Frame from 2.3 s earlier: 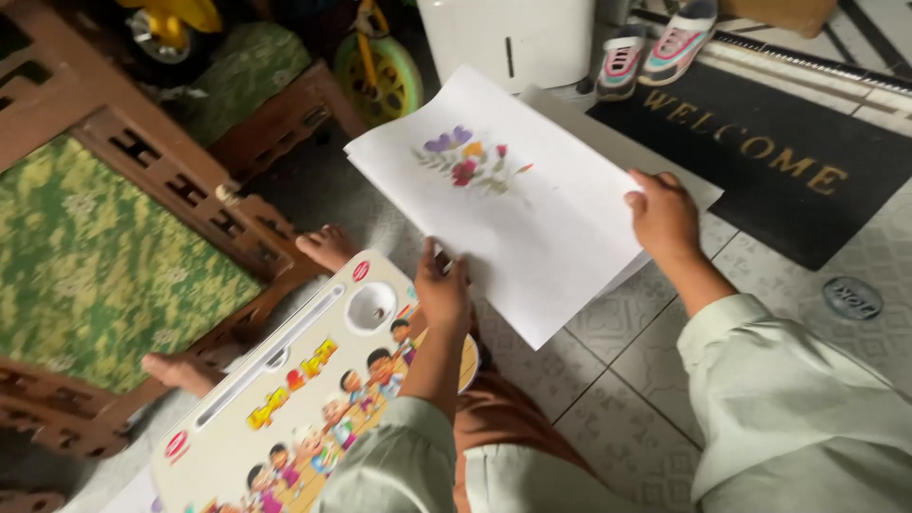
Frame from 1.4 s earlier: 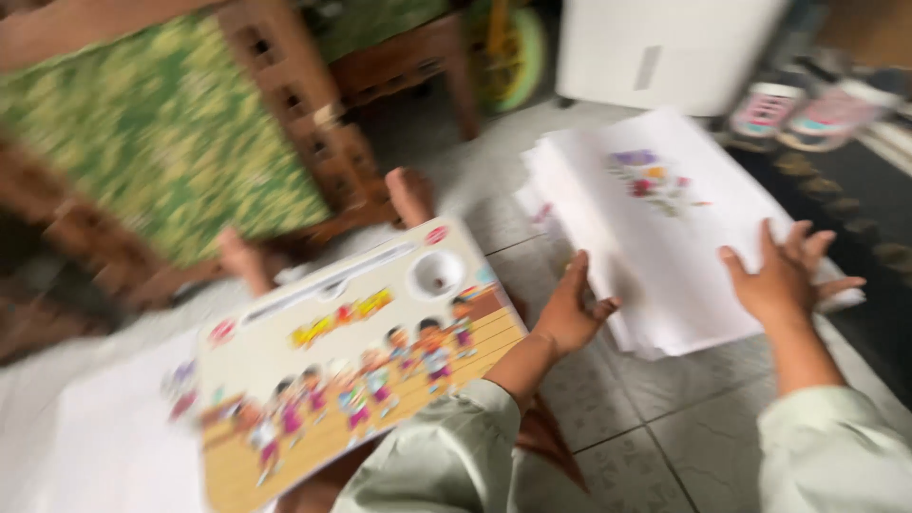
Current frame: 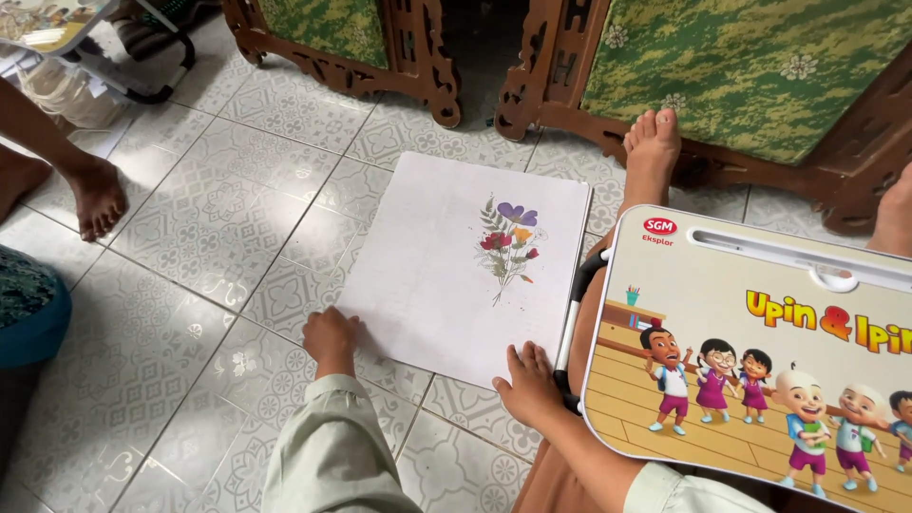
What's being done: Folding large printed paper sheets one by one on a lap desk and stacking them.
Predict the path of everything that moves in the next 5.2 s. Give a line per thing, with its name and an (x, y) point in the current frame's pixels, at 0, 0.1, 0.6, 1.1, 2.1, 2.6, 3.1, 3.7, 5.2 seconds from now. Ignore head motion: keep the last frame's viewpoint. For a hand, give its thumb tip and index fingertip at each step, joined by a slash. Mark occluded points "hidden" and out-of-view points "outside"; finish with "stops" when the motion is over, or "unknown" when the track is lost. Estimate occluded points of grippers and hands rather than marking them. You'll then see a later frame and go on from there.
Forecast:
white paper sheet with flower print: (463, 266) (463, 266) (467, 273) (477, 274) (562, 238) outside (881, 371) (888, 366) (849, 316)
left hand: (354, 319)/(337, 319) (340, 316)/(332, 311) (332, 312)/(340, 300) (343, 294)/(344, 289) (340, 351)/(330, 341) outside (676, 261)/(636, 235) (646, 249)/(626, 236) (605, 259)/(615, 273)
right hand: (498, 379)/(514, 349) (497, 381)/(511, 351) (496, 381)/(504, 358) (499, 380)/(505, 358) (723, 362)/(749, 298) (838, 424)/(893, 376) (854, 442)/(871, 382) (864, 445)/(872, 369) outside

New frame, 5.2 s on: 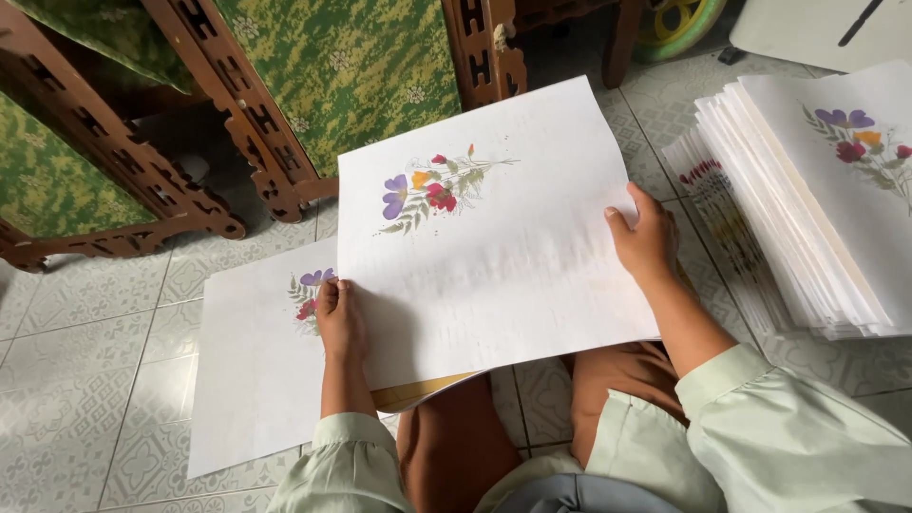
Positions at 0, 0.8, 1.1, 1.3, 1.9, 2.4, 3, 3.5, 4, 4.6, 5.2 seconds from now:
white paper sheet with flower print: (484, 239) (488, 230) (496, 227) (486, 214) (485, 217) (489, 215) (490, 211) (495, 222) stops
left hand: (339, 282)/(350, 288) (329, 285)/(340, 289) (372, 299)/(358, 283) (352, 283)/(343, 275) (341, 275)/(345, 291) (356, 309)/(359, 323) (359, 322)/(361, 333) (370, 332)/(369, 338) (368, 343)/(368, 351) (372, 347)/(369, 359) (371, 345)/(369, 359)
right hand: (606, 213)/(627, 186) (640, 216)/(649, 216) (649, 201)/(654, 203) (644, 200)/(647, 200) (649, 194)/(659, 212) (656, 227)/(659, 246) (647, 259)/(654, 264) (648, 277)/(658, 284) (650, 283)/(661, 288) (650, 289)/(663, 290) (662, 286)/(665, 293)

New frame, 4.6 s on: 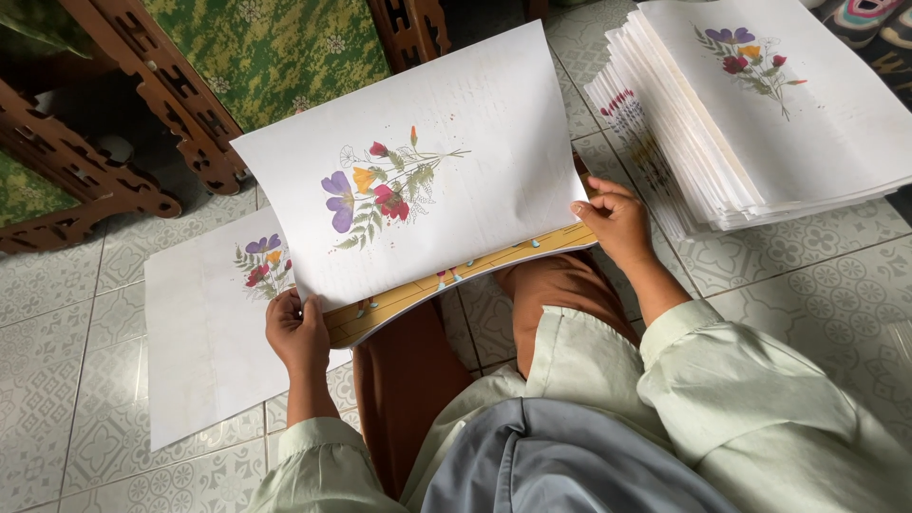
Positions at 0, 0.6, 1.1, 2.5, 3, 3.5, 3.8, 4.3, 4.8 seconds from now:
right hand: (574, 209)/(585, 208) (581, 202)/(585, 209) (577, 210)/(583, 214) (576, 213)/(591, 213) (574, 209)/(588, 212) (573, 213)/(589, 213) (569, 214)/(585, 215) (572, 213)/(548, 195) (549, 214)/(526, 206)

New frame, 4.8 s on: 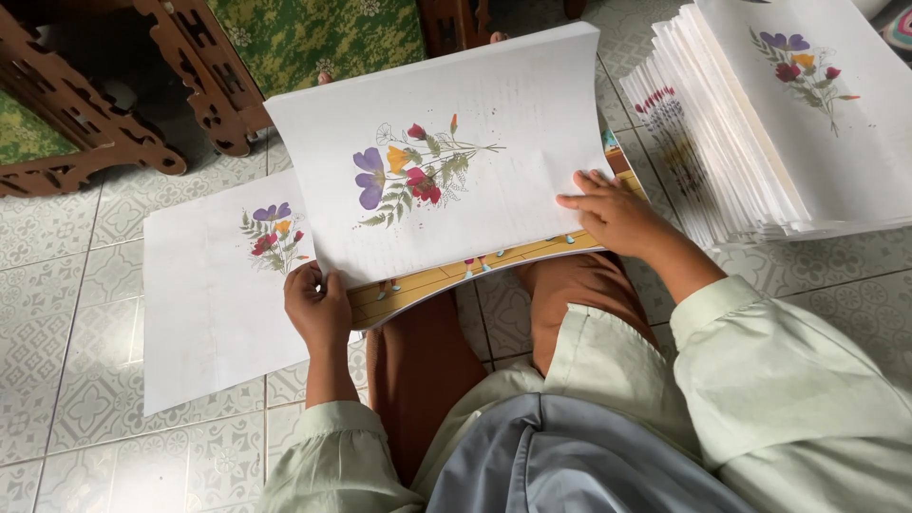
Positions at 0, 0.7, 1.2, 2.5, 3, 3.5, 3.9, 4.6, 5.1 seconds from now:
white paper sheet with flower print: (449, 160) (449, 162) (451, 164) (452, 164) (454, 165) (454, 163) (458, 169) (463, 181) (470, 206)
left hand: (333, 278)/(331, 290) (335, 275)/(334, 286) (339, 282)/(336, 288) (435, 254)/(437, 234) (484, 247)/(450, 209) (476, 243)/(451, 207) (473, 247)/(451, 211) (410, 267)/(383, 237) (417, 296)/(388, 261)
right hand: (584, 212)/(560, 201) (529, 233)/(554, 194) (527, 235)/(553, 194) (530, 237)/(553, 192) (527, 238)/(552, 190) (550, 237)/(548, 199) (534, 221)/(533, 183) (476, 240)/(474, 206) (465, 218)/(467, 179)

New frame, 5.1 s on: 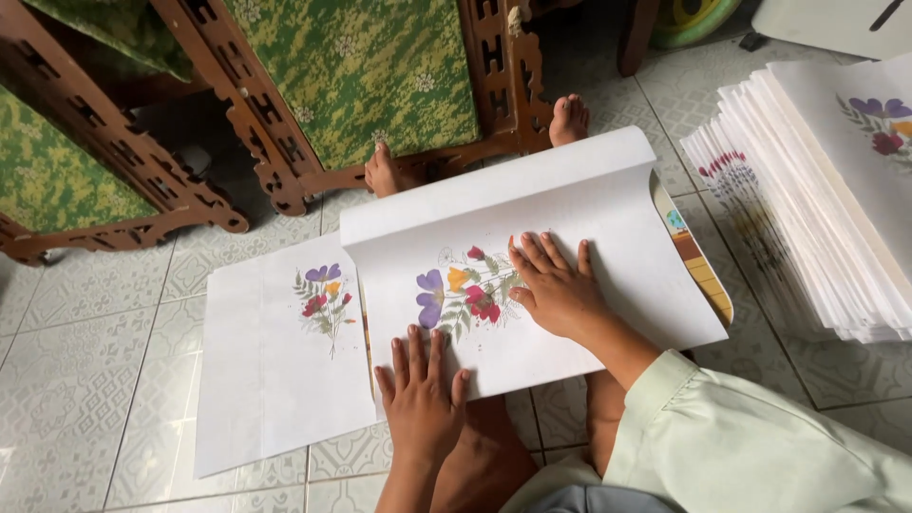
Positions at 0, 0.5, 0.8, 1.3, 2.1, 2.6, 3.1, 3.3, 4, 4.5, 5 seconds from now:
white paper sheet with flower print: (520, 278) (520, 275) (520, 273) (518, 271) (502, 268) (483, 281) (493, 279) (482, 276) stops
left hand: (465, 371)/(436, 333) (488, 314)/(480, 280) (500, 263)/(491, 232) (500, 265)/(492, 263) (509, 275)/(488, 239) (503, 256)/(490, 238) (493, 247)/(492, 234) (484, 249)/(493, 240) (479, 253)/(482, 266) (467, 258)/(467, 269) (466, 259)/(466, 271)
right hand: (515, 289)/(516, 249) (516, 287)/(514, 249) (518, 288)/(514, 250) (594, 401)/(571, 320) (489, 416)/(465, 373) (504, 494)/(508, 484) (549, 215)/(559, 180) (491, 252)/(516, 206) (472, 262)/(496, 223) (476, 274)/(504, 228) (480, 271)/(505, 227)

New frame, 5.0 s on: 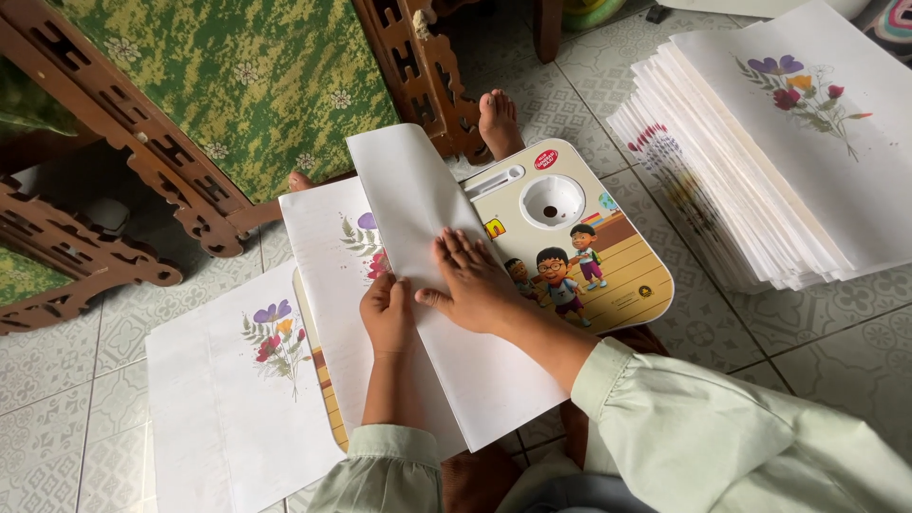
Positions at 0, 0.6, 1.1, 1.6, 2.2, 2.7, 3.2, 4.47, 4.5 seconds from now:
white paper sheet with flower print: (416, 302) (414, 299) (410, 305) (410, 301) (411, 308) (409, 310) (429, 314) (508, 293) (508, 292)
left hand: (401, 282)/(401, 295) (403, 283)/(409, 296) (394, 283)/(410, 285) (419, 277)/(414, 243) (420, 290)/(426, 255) (464, 290)/(436, 243) (488, 282)/(453, 249) (464, 265)/(463, 245) (463, 264)/(461, 244)
right hand: (415, 292)/(438, 241) (420, 253)/(445, 204) (492, 370)/(499, 301) (471, 270)/(462, 244) (385, 197)/(404, 177) (471, 279)/(468, 262) (543, 321)/(529, 273) (453, 263)/(471, 228) (451, 262)/(468, 227)

